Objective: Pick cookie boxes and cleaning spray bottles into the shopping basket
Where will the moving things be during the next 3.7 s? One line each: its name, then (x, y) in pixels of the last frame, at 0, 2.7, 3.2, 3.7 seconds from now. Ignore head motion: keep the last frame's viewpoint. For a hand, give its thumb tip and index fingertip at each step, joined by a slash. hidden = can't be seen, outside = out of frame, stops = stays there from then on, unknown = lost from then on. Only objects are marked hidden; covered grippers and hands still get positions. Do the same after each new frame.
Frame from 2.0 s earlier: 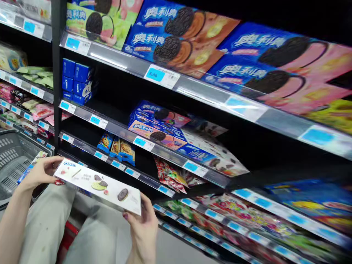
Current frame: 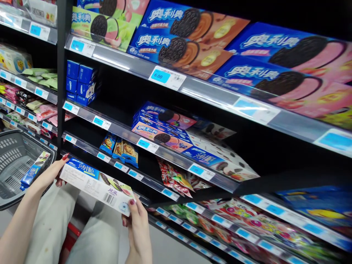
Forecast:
left hand: (70, 158)/(68, 174) (76, 162)/(73, 187) (73, 161)/(73, 167) (72, 165)/(73, 167)

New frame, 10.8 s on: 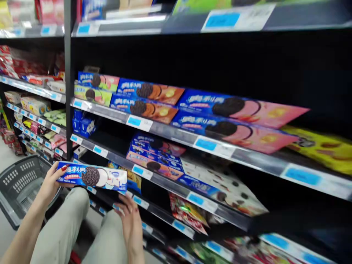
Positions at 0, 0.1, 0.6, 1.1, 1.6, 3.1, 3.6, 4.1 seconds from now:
blue birthday cake Oreo box: (92, 177) (94, 193) (90, 212) (92, 232) (95, 223) (89, 214) (92, 210) (94, 216)
left hand: (68, 169)/(65, 168) (70, 177)/(69, 174) (67, 184)/(69, 188) (63, 220)/(65, 200) (65, 212)/(70, 193) unknown

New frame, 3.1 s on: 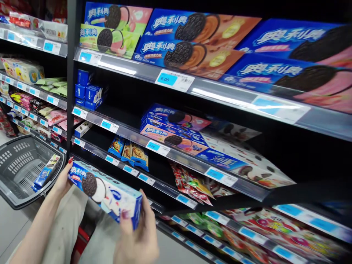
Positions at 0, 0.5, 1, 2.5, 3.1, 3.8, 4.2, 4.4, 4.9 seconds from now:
blue birthday cake Oreo box: (103, 191) (104, 188) (107, 193) (105, 212) (106, 186) (108, 189) (111, 189) (114, 190) (115, 194)
right hand: (119, 206)/(138, 193) (139, 195)/(140, 185) (143, 198)/(134, 199) (118, 211)/(110, 202) (137, 194)/(135, 184) (139, 194)/(136, 184) (145, 195)/(139, 184) (147, 195)/(140, 184) (151, 200)/(148, 189)

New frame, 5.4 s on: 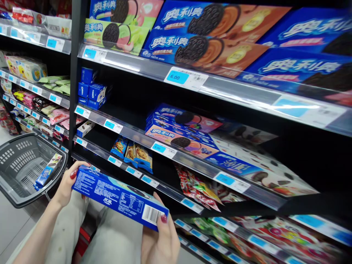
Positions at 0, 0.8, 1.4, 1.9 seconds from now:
left hand: (78, 172)/(89, 166) (74, 168)/(86, 165) (79, 171)/(89, 166) (87, 182)/(92, 172)

